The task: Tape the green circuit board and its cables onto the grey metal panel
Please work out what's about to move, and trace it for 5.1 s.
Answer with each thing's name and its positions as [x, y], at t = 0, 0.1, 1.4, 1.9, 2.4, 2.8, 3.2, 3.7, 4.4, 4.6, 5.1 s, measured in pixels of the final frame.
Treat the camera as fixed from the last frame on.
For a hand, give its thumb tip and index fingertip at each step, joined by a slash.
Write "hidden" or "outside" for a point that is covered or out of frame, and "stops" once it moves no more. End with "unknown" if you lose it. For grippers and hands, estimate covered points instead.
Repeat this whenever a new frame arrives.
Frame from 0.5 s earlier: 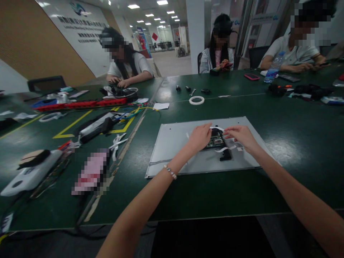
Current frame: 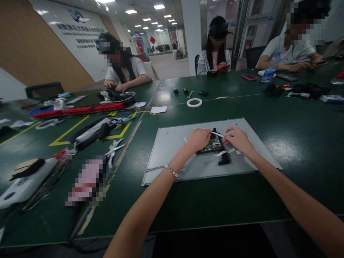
left hand: [209, 134]/[210, 136] [209, 134]/[211, 135] [209, 134]/[208, 135] [203, 132]/[202, 132] unknown
right hand: [225, 137]/[225, 133] [226, 138]/[224, 134] [223, 139]/[226, 136] [226, 140]/[227, 137] [205, 177]/[196, 157] [214, 160]/[212, 150] [204, 190]/[209, 162] [202, 181]/[202, 163] [201, 181]/[195, 164] [220, 186]/[208, 164] [247, 178]/[240, 154]

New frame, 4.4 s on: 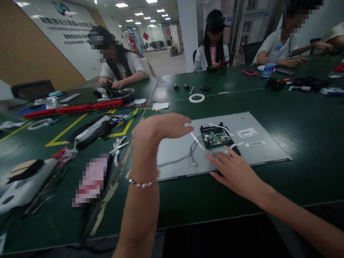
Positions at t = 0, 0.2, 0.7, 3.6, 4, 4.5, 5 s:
grey metal panel: [211, 143] [211, 143] [213, 143] [304, 120] stops
green circuit board in black bracket with cables: [216, 137] [216, 137] [219, 137] [291, 110] [288, 111] hidden hidden
white tape strip: [233, 145] [233, 145] [233, 145] [233, 145] [286, 116] hidden hidden
left hand: [195, 129]/[193, 130] [194, 130]/[193, 130] [190, 129]/[190, 128] [272, 181]/[277, 166] stops
right hand: [214, 173]/[207, 157] [234, 176]/[221, 155] [258, 168]/[249, 145] [303, 108]/[320, 102] [296, 111]/[311, 106] unknown

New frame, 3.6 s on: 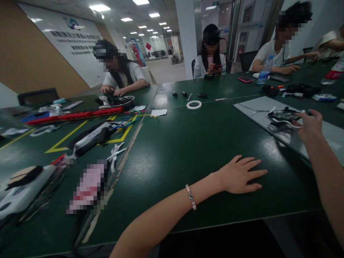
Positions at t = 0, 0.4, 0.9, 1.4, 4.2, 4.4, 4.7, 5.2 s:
green circuit board in black bracket with cables: [285, 117] [282, 117] hidden hidden [233, 136] [235, 138] [236, 141] [236, 141]
white tape strip: [288, 123] [275, 124] hidden hidden [255, 147] stops
white tape strip: hidden hidden hidden hidden [221, 146] [217, 150] [210, 157] [211, 158]
left hand: [263, 189]/[269, 172] [262, 187]/[269, 172] [263, 188]/[270, 172] [263, 187]/[269, 172] [234, 153]/[236, 152] [233, 152]/[235, 150] [231, 148]/[236, 144] [231, 150]/[236, 143]
right hand: [296, 115]/[311, 109] [289, 118]/[303, 113] unknown

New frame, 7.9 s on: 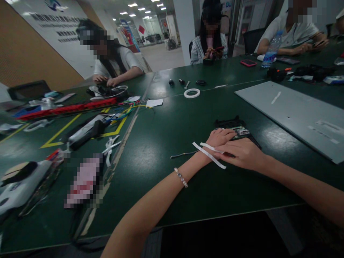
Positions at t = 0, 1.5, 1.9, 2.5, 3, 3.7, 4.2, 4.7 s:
white tape strip: [212, 148] [209, 148] [214, 152] stops
right hand: [219, 157]/[218, 154] [222, 158]/[211, 158] [228, 155]/[212, 151] [226, 146]/[218, 148] [277, 105]/[285, 99] unknown

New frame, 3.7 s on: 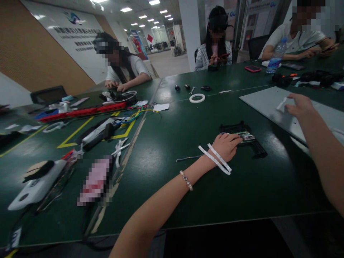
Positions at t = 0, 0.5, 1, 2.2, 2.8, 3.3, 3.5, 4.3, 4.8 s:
grey metal panel: [301, 118] [301, 118] [301, 118] [301, 118] [303, 119] [291, 123] [285, 123] [273, 123] [258, 129]
green circuit board in black bracket with cables: [241, 136] [242, 136] [241, 136] [240, 137] [239, 136] [239, 137] [238, 136] [238, 140] [224, 123]
white tape strip: [219, 158] [219, 157] [219, 157] [219, 157] [215, 147] [210, 143] [207, 139] [204, 137] [188, 124]
white tape strip: [214, 161] [214, 159] [214, 159] [214, 160] [211, 151] [206, 146] [201, 142] [198, 138] [182, 127]
white tape strip: hidden hidden hidden [230, 155] [220, 140] [220, 139] [219, 133] [221, 130] [204, 118]
left hand: [236, 147]/[244, 140] [236, 147]/[244, 140] [236, 147]/[243, 140] [235, 148]/[243, 136] [237, 148]/[227, 124] [235, 147]/[228, 119] [233, 144]/[229, 116] [229, 151]/[236, 120] [215, 134]/[219, 106]

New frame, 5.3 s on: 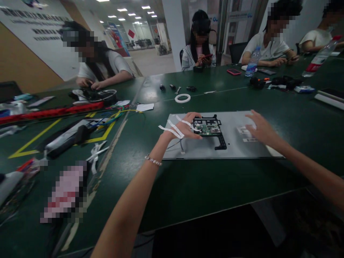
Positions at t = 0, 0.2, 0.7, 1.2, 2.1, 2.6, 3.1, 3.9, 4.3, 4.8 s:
grey metal panel: [218, 135] [216, 135] hidden hidden [192, 148] stops
green circuit board in black bracket with cables: [207, 128] [208, 132] [202, 133] [198, 137] [197, 138] [202, 137] [204, 137] [200, 138] stops
white tape strip: [176, 128] [181, 133] [175, 131] [168, 143] [167, 150] [154, 147] [177, 156] [177, 157] [182, 161] [177, 157]
white tape strip: [171, 131] [175, 135] [170, 133] [163, 146] [162, 154] [150, 153] [172, 160] [172, 162] [177, 166] [174, 163]
white tape strip: [188, 123] [191, 129] [186, 129] [180, 138] [178, 141] [163, 135] [187, 145] [186, 147] [188, 148] [193, 142]
left hand: [200, 139]/[202, 119] [202, 143]/[204, 120] [196, 145]/[198, 118] [194, 149]/[188, 122] [194, 150]/[187, 127] [178, 134]/[175, 120] [195, 146]/[192, 131] [197, 148]/[194, 134] [195, 145]/[196, 129] [189, 139]/[189, 127]
right hand: [246, 126]/[244, 116] [248, 125]/[252, 117] unknown

